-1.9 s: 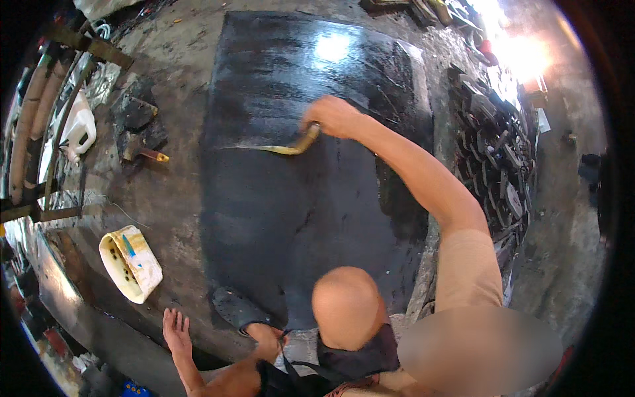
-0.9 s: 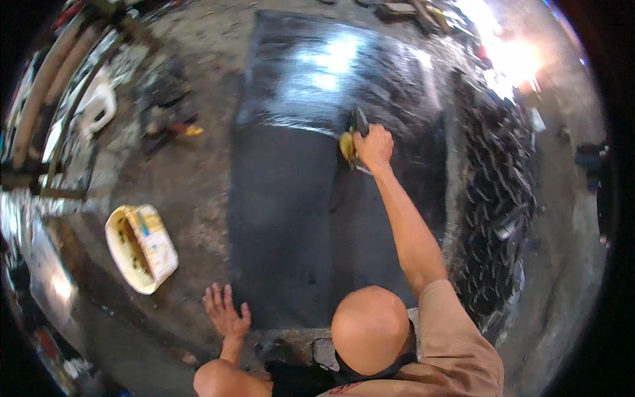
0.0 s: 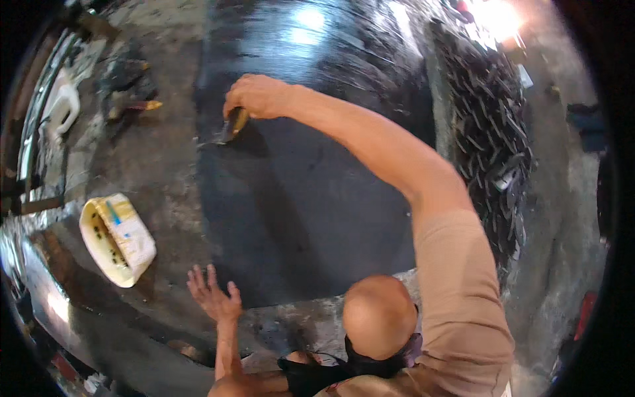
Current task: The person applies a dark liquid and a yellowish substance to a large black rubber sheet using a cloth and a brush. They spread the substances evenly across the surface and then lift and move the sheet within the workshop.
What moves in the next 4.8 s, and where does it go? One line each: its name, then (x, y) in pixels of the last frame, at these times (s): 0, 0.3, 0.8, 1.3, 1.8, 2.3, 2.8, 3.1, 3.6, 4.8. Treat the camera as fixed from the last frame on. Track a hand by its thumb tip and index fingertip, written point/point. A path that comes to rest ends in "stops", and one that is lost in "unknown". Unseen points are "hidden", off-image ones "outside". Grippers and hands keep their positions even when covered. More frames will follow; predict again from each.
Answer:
dark sole-shaped glue spreader: (232, 123) (393, 156) (417, 225) (417, 266) (414, 246) (363, 134) (203, 131) (209, 170) (389, 231) (410, 224)
left hand: (226, 280)/(209, 264) (221, 278)/(200, 263) (216, 273)/(196, 256) (213, 266)/(196, 251) (210, 294)/(199, 281) (222, 296)/(215, 290) (232, 304)/(225, 301) (224, 297)/(221, 294) (207, 296)/(197, 290) (209, 292)/(193, 283)
right hand: (248, 109)/(233, 114) (405, 153)/(392, 150) (430, 227)/(421, 220) (427, 272)/(426, 263) (410, 260)/(414, 255) (358, 144)/(367, 143) (213, 145)/(221, 137) (225, 165)/(212, 167) (403, 229)/(393, 226) (424, 226)/(418, 220)

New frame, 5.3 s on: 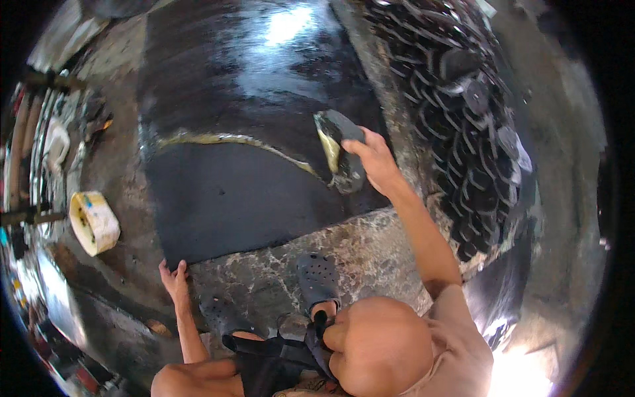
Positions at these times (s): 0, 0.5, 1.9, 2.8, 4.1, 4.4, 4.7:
dark sole-shaped glue spreader: (342, 132) (290, 174) (308, 225) (256, 169) (170, 228) (185, 267) (185, 186)
left hand: (182, 261)/(168, 257) (183, 267)/(169, 259) (181, 267)/(172, 256) (185, 264)/(181, 255) (192, 274)/(196, 269) (190, 296)/(194, 293) (167, 296)/(177, 300)
right hand: (344, 146)/(338, 137) (310, 168)/(295, 167) (325, 226)/(309, 221) (258, 186)/(265, 172) (182, 224)/(173, 221) (198, 265)/(187, 261) (188, 199)/(195, 189)

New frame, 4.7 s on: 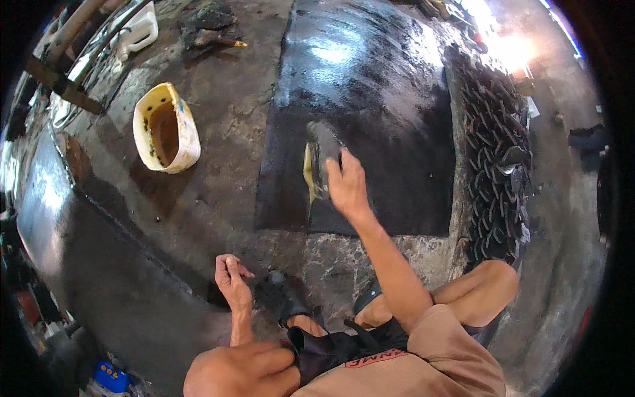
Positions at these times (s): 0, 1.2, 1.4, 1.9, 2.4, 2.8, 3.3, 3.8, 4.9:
dark sole-shaped glue spreader: (326, 151) (359, 176) (359, 131) (350, 228) (389, 172) (363, 198) (395, 212) (164, 64) (367, 63)
left hand: (231, 255)/(240, 263) (216, 228)/(209, 218) (223, 229)/(215, 219) (218, 206)/(210, 196) (216, 225)/(210, 217) (208, 225)/(201, 217) (207, 210)/(192, 203) (221, 148)/(169, 168) (163, 121)/(158, 113)
right hand: (328, 164)/(332, 158) (364, 176)/(360, 167) (368, 137)/(364, 128) (354, 238)/(345, 229) (397, 170)/(394, 162) (381, 197)/(371, 191) (401, 224)/(399, 207) (191, 50)/(172, 48) (383, 76)/(383, 63)

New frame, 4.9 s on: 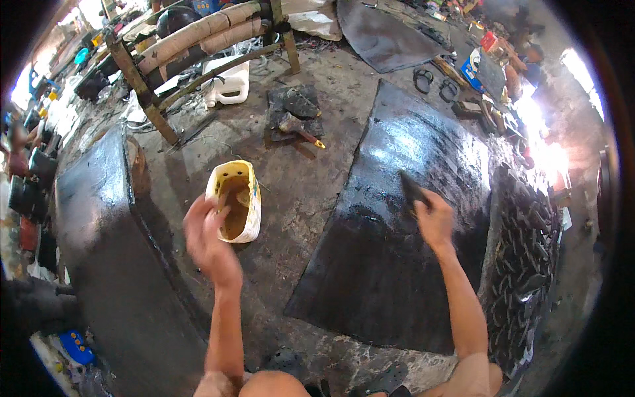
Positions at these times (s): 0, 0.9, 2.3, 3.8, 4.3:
dark sole-shaped glue spreader: (413, 191) (450, 283) (203, 187) (441, 59) (502, 62)
small glue-stained black mat: (295, 115) (247, 124) (214, 207) (428, 41) (496, 53)
brush with yellow-tipped handle: (301, 130) (243, 157) (203, 254) outside (468, 12)
left hand: (226, 205)/(221, 192) (212, 141)/(218, 127) (249, 235)/(237, 227) (320, 3)/(326, 23) (449, 22)/(450, 31)
right hand: (424, 206)/(426, 193) (460, 295)/(465, 287) (248, 176)/(247, 173) (502, 99)/(494, 101) (530, 79)/(525, 83)

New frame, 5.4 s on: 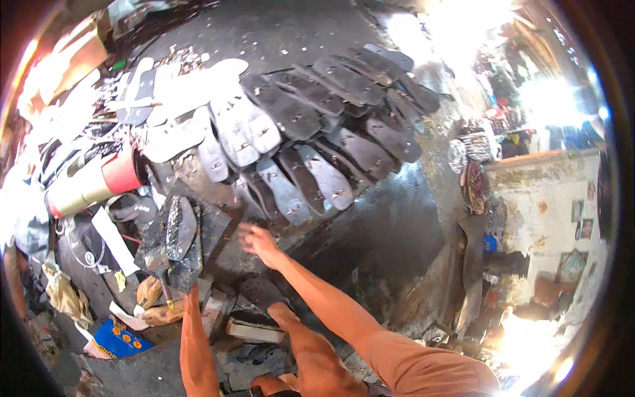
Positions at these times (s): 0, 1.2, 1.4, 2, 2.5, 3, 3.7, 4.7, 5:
large black rubber sheet: (367, 253) (362, 267) (377, 265) (456, 274) (517, 246) (558, 203) (539, 115) (481, 40) (477, 41)
left hand: (192, 264)/(191, 259) (242, 257)/(241, 257) (250, 254)/(251, 262) (430, 228)/(421, 230) (540, 156)/(537, 154) (583, 109)/(580, 110) (558, 60)/(556, 59) (508, 14)/(504, 11) (494, 33)/(491, 34)
right hand: (253, 237)/(246, 226) (334, 361)/(331, 362) (337, 361)/(335, 363) (463, 348)/(458, 352) (543, 286)/(540, 291) (594, 205)/(592, 207) (570, 109)/(568, 109) (508, 22)/(506, 22) (499, 40)/(497, 39)

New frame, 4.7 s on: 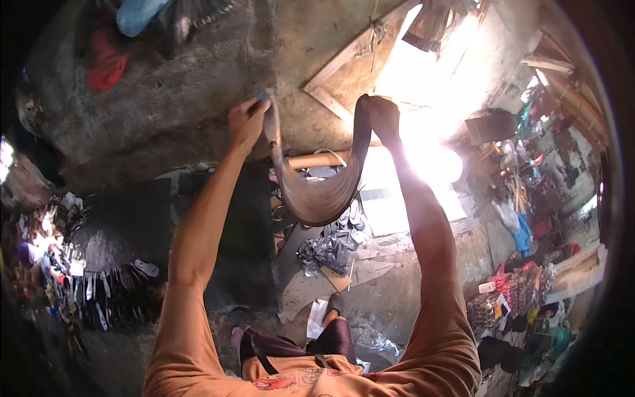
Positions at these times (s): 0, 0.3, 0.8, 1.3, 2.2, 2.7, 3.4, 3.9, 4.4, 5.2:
large black rubber sheet: (319, 198) (331, 196) (320, 223) (323, 232) (286, 228) stops
left hand: (270, 98)/(265, 97) (279, 191)/(281, 194) (277, 288)/(277, 291) (292, 299)/(292, 304) (164, 350)/(173, 353) outside outside outside (118, 334)/(118, 331) (187, 310)/(182, 309)
right hand: (366, 103)/(365, 104) (397, 168)/(395, 166) (390, 258)/(391, 257) (398, 278)/(400, 275) (202, 359)/(186, 349) (150, 297)/(153, 298) (102, 329)/(104, 325) (214, 378)/(219, 380) (248, 389)/(249, 391) (289, 307)/(297, 303)

